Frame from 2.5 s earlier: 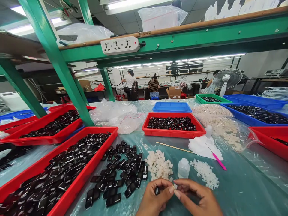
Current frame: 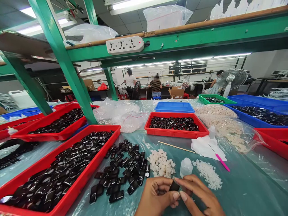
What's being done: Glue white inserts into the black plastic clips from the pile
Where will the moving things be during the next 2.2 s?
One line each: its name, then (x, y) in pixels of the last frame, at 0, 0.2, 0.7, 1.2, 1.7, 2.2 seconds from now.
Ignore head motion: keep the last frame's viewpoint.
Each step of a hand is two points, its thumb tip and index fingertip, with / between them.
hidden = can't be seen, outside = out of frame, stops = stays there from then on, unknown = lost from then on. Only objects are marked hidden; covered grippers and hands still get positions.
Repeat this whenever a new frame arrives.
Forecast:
black plastic clip: (174, 187) (169, 181) (173, 184) (177, 192) (177, 194) (176, 195)
left hand: (182, 192)/(181, 188) (176, 184)/(175, 180) (177, 187)/(178, 179) (181, 195)/(184, 187) (183, 199)/(184, 189) (182, 199)/(184, 189)

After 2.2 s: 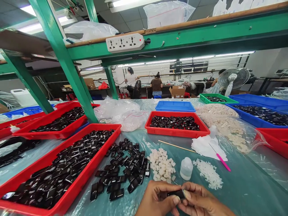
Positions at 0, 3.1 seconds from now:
left hand: (182, 198)/(184, 188) outside
right hand: (184, 192)/(183, 188) outside

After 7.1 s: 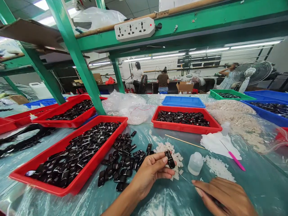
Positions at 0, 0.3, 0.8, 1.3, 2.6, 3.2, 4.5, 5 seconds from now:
translucent glue bottle: (195, 164) (195, 164) (195, 164) (195, 164) (210, 163) (207, 170) (211, 180) (214, 177)
black plastic clip: (170, 160) (168, 165) (167, 161) (167, 162) (176, 174) (180, 179) stops
left hand: (172, 158)/(174, 158) (173, 161)/(169, 162) (165, 156)/(166, 157) (169, 160)/(164, 158) (182, 181)/(183, 174) (185, 186)/(184, 175) (186, 190)/(184, 178) (187, 192)/(183, 178)
right hand: (202, 190)/(192, 184) (202, 189)/(193, 186) (203, 189)/(192, 185) (205, 186)/(194, 184) (215, 160)/(200, 158) (213, 161)/(202, 160) (206, 174)/(205, 170) (214, 169)/(207, 166)

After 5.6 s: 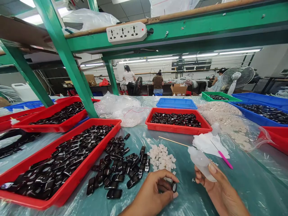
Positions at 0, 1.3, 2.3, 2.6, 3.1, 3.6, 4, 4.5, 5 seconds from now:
translucent glue bottle: (202, 164) (195, 176) (200, 183) (203, 173) (196, 160) (186, 158) (185, 156) stops
black plastic clip: (173, 187) (169, 178) (169, 180) (170, 180) (170, 183) (171, 188) (161, 165) (166, 171) (170, 177)
left hand: (178, 196)/(178, 184) (173, 186)/(170, 177) (174, 187)/(172, 177) (174, 189)/(172, 178) (173, 191)/(173, 180) (176, 196)/(176, 187) (167, 168)/(168, 167) (168, 165)/(176, 175) (172, 180)/(176, 174)
right hand: (207, 162)/(199, 160) (196, 167)/(188, 168) (195, 179)/(193, 172) (204, 171)/(196, 164) (193, 163)/(193, 154) (187, 164)/(189, 152) (178, 173)/(173, 175) (179, 173)/(175, 170) (176, 175)/(170, 165)

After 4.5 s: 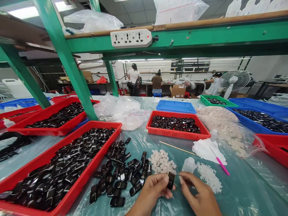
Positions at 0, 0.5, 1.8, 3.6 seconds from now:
black plastic clip: (171, 181) (173, 185) (173, 183) (176, 188)
left hand: (172, 175)/(179, 184) (176, 189)/(178, 182) (173, 176)/(177, 185) (186, 193)/(188, 188)
right hand: (181, 181)/(177, 176) (179, 183)/(174, 174) (195, 184)/(191, 191) unknown

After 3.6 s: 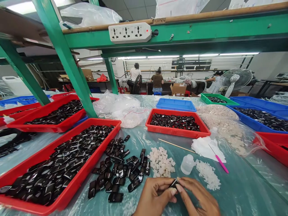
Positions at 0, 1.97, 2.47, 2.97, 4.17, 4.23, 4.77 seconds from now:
black plastic clip: hidden hidden hidden (162, 171) (176, 185) (176, 185) (176, 189)
left hand: (183, 190)/(186, 184) (95, 146)/(93, 140) (129, 162)/(133, 162) (167, 177)/(161, 169) (178, 181)/(186, 182) (177, 181)/(181, 173) (181, 194)/(180, 185)

